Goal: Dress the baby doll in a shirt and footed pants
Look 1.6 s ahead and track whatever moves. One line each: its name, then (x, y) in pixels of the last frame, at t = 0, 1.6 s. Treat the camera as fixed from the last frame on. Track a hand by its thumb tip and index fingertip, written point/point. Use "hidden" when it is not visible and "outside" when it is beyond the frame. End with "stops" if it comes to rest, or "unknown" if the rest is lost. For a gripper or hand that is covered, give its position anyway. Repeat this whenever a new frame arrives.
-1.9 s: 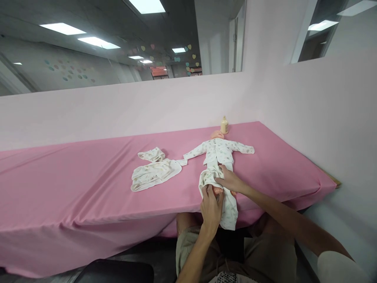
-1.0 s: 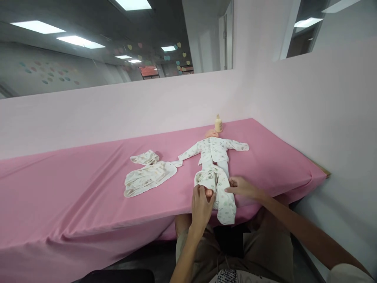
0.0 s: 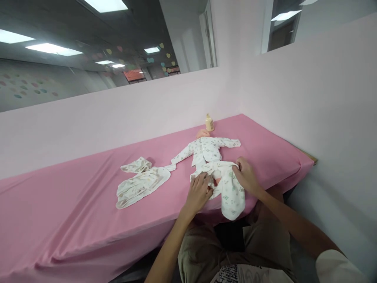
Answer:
white patterned baby pants: (225, 185) (213, 189)
left hand: (209, 189)/(213, 178) (214, 166)/(213, 164)
right hand: (235, 168)/(239, 171) (221, 168)/(215, 165)

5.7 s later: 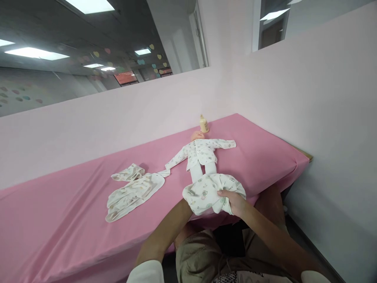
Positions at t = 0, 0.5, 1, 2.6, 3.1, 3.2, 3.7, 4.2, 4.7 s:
white patterned baby pants: (212, 193) (218, 191) (215, 191) (213, 201) (216, 197) (215, 196) (216, 191) (213, 192) (217, 189)
right hand: (216, 193)/(211, 184) (214, 193)/(213, 189) (222, 181)/(219, 177) (209, 204)/(206, 209) (225, 181)/(223, 176) (221, 179)/(220, 176) (218, 173)/(215, 179) (217, 176)/(216, 181) (212, 179)/(214, 177)

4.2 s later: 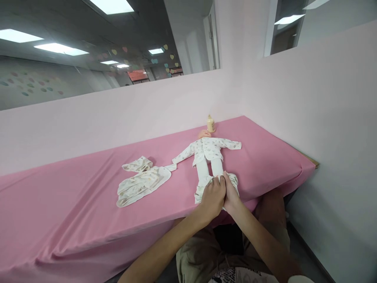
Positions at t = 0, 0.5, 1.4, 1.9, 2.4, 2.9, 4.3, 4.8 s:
white patterned baby pants: (218, 187) (222, 185) (222, 186) (219, 184) (218, 185) (215, 183) (211, 183) (212, 176)
left hand: (218, 193)/(224, 181) (217, 182)/(220, 186) (214, 183)/(219, 183) (218, 180)/(217, 169) unknown
right hand: (222, 172)/(221, 177) (218, 175)/(219, 174) (223, 195)/(220, 188) (224, 191)/(225, 186) (223, 188)/(228, 180) (224, 183)/(225, 171) (226, 167)/(226, 169) (229, 167)/(230, 170)

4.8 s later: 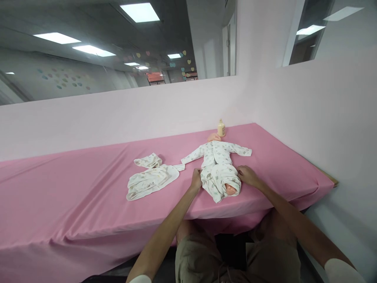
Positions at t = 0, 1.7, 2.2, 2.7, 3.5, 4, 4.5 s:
right hand: (238, 174)/(239, 176) (215, 167)/(219, 165) (207, 163)/(206, 159) (203, 149)/(203, 152) (217, 159)/(218, 154) (228, 142)/(229, 145) (212, 154)/(212, 155)

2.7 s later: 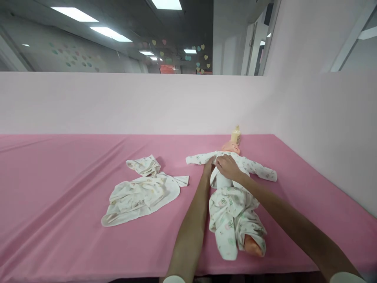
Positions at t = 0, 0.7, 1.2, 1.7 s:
right hand: (217, 163)/(216, 166) (235, 182)/(237, 174) (250, 158)/(250, 162) (231, 175)/(229, 175)

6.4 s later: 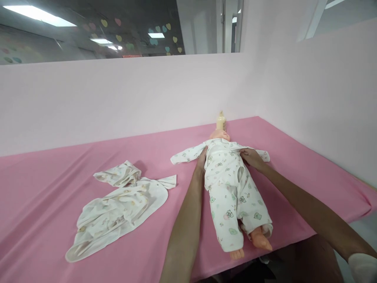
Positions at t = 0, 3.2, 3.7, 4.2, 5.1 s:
white patterned baby pants: (234, 197) (238, 204) stops
white patterned baby shirt: (223, 147) (222, 158) (223, 156) (226, 156) (225, 153)
right hand: (242, 157)/(239, 157) (224, 156)/(220, 151) (211, 166)/(209, 163) (219, 168)/(218, 167) (229, 157)/(227, 159)

